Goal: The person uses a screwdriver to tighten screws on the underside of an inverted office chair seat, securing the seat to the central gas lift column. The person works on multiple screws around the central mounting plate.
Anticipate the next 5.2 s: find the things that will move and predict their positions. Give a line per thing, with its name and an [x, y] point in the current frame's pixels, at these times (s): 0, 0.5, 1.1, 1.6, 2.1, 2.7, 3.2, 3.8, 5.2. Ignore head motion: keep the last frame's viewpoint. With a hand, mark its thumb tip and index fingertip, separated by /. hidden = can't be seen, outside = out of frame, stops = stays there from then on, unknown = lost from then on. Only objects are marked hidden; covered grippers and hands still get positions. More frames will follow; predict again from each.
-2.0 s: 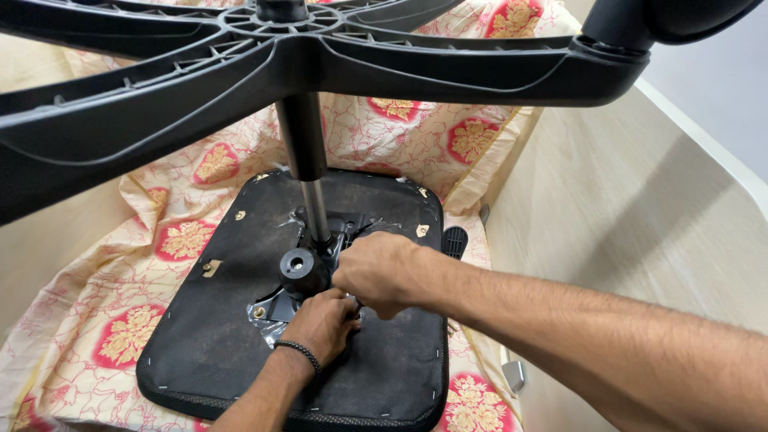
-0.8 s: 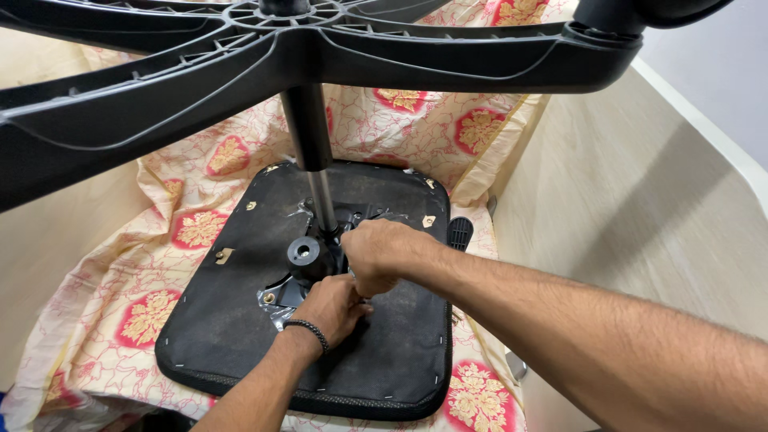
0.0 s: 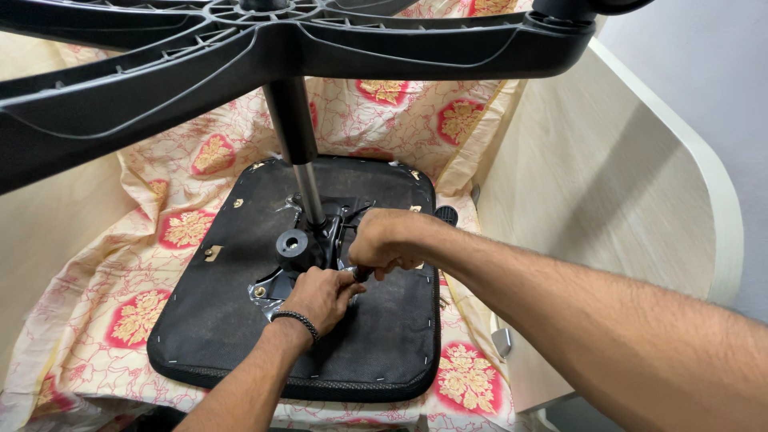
left hand: [361, 287]/[359, 285] [365, 282]/[355, 281] [354, 283]/[357, 282] [361, 287]/[360, 283] [361, 290]/[362, 286] [363, 290]/[360, 285] [356, 302]/[358, 291] [349, 287]/[364, 277] [349, 291]/[355, 284]
right hand: [358, 266]/[372, 274] [361, 268]/[380, 249] [368, 278]/[374, 261] [363, 269]/[395, 264] [360, 280]/[395, 266] [359, 279]/[396, 269] [358, 283]/[394, 278] [359, 280]/[381, 269] [334, 219]/[342, 246]

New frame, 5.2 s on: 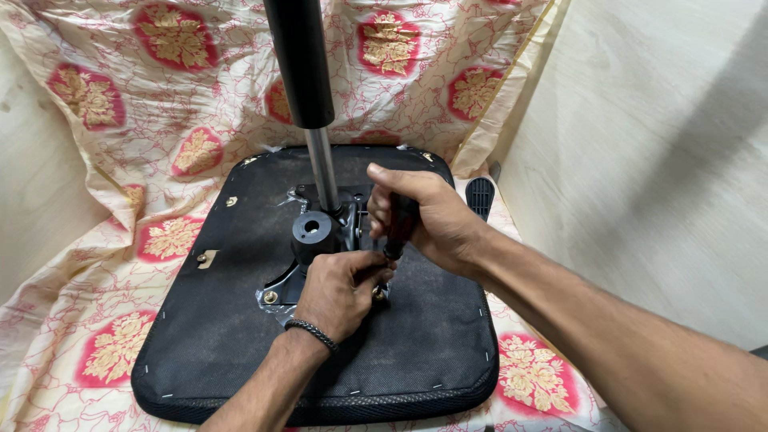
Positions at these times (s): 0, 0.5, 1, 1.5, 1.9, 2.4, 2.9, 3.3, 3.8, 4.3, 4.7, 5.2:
red and black screwdriver: [397, 235] [407, 251] [411, 251] [415, 251] [406, 260] [400, 247] [406, 256] [409, 254] [419, 253] [416, 267] [412, 272] [420, 265]
left hand: [387, 271]/[393, 263] [387, 281]/[394, 268] [377, 297]/[378, 274] [384, 296]/[383, 288] [387, 300]/[385, 291] [386, 294]/[386, 288] [377, 309]/[381, 284] [380, 309]/[378, 295] stops
right hand: [372, 164]/[386, 200] [400, 248]/[433, 259] [430, 260]/[433, 250] [397, 240]/[429, 257] [423, 260]/[448, 251] [376, 218]/[414, 250] [408, 254]/[435, 256] [432, 256]/[428, 254] [403, 253]/[428, 262] [433, 269]/[452, 269] [454, 266]/[444, 259] [413, 254]/[422, 261]

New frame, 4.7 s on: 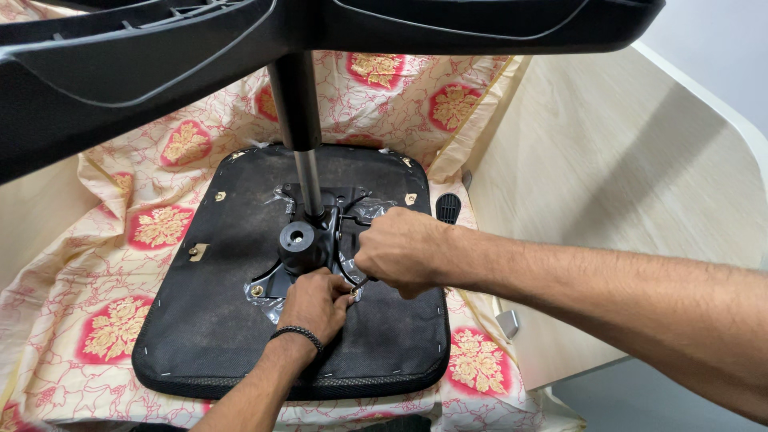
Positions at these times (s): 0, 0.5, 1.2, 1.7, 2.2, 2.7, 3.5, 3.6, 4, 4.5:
red and black screwdriver: [372, 275] [381, 267] [358, 280] [374, 259] [380, 264] [386, 264] [373, 272] [377, 268] [377, 255] [382, 266]
right hand: [406, 272]/[399, 266] [375, 257]/[383, 264] [377, 276]/[370, 274] [359, 255]/[371, 263] [404, 261]/[392, 266] [379, 248]/[386, 261] [409, 274]/[397, 263] [399, 271]/[384, 259] [367, 242]/[382, 252] [395, 276]/[374, 271]

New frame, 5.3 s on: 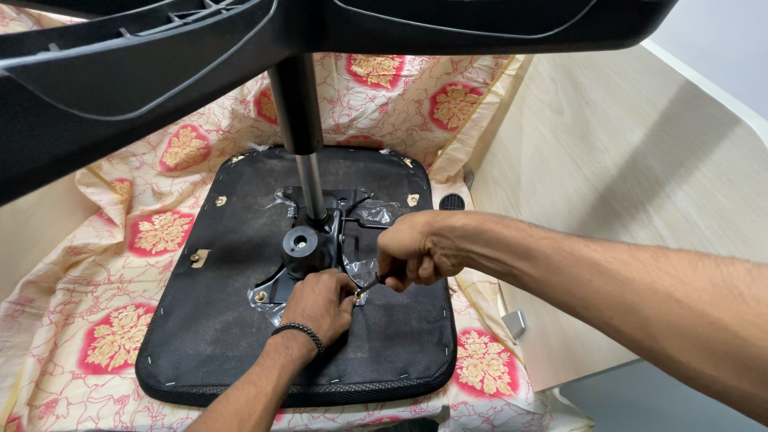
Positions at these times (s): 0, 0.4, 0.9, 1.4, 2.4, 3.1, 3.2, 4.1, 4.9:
red and black screwdriver: [391, 272] [376, 278] [378, 261] [385, 274] [385, 275] [376, 277] [376, 275] [389, 269] [377, 280]
right hand: [379, 271]/[391, 276] [403, 282]/[397, 270] [372, 255]/[390, 265] [378, 275]/[392, 282] [413, 273]/[409, 260] [384, 274]/[400, 275] [386, 267]/[399, 264] [381, 256]/[396, 266] [395, 273]/[414, 262]

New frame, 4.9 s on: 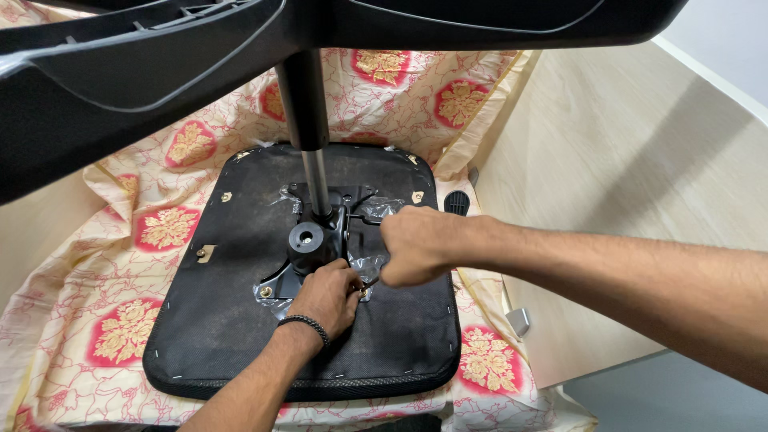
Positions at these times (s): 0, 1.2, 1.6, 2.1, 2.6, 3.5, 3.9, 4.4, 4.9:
red and black screwdriver: [383, 275] [387, 271] [393, 261] [390, 271] [397, 259] [386, 273] stops
left hand: [358, 294]/[358, 289] [357, 292]/[360, 287] [355, 289]/[355, 281] [353, 292]/[357, 282] [357, 292]/[355, 284] [384, 283]/[386, 281] stops
right hand: [401, 268]/[420, 257] [419, 273]/[411, 262] [381, 256]/[393, 264] [406, 276]/[414, 270] [381, 246]/[399, 260] [408, 281]/[411, 266] [381, 260]/[398, 271] [403, 280]/[411, 265] [379, 267]/[397, 288]

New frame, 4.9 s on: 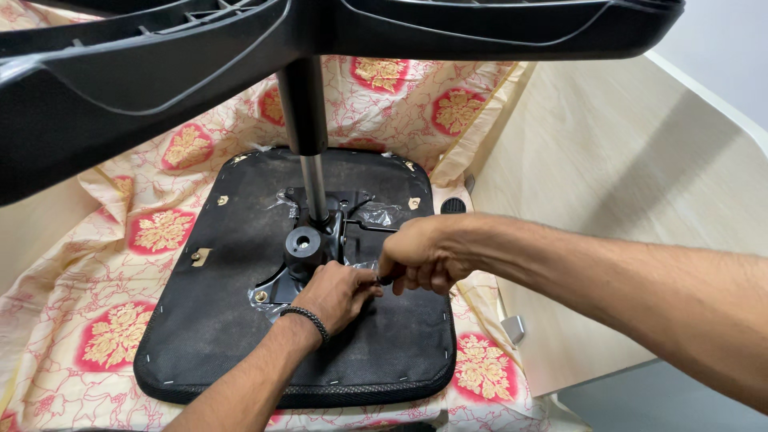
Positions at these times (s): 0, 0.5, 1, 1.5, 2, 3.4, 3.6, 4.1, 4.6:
red and black screwdriver: [388, 276] [385, 274] [392, 268] [379, 278] [386, 273] [386, 274] [386, 271] [381, 267] [363, 279]
left hand: [377, 289]/[378, 285] [374, 288]/[375, 287] [375, 287]/[374, 285] [359, 290]/[373, 281] [367, 285]/[378, 281] [354, 304]/[363, 288] [351, 306]/[349, 296] [356, 310]/[352, 293] [360, 301]/[356, 291]
right hand: [376, 273]/[394, 295] [402, 281]/[406, 271] [375, 263]/[398, 289] [401, 280]/[423, 277] [375, 270]/[423, 271] [370, 267]/[389, 274] [372, 267]/[393, 275] [391, 277]/[397, 266] [380, 265]/[398, 252]

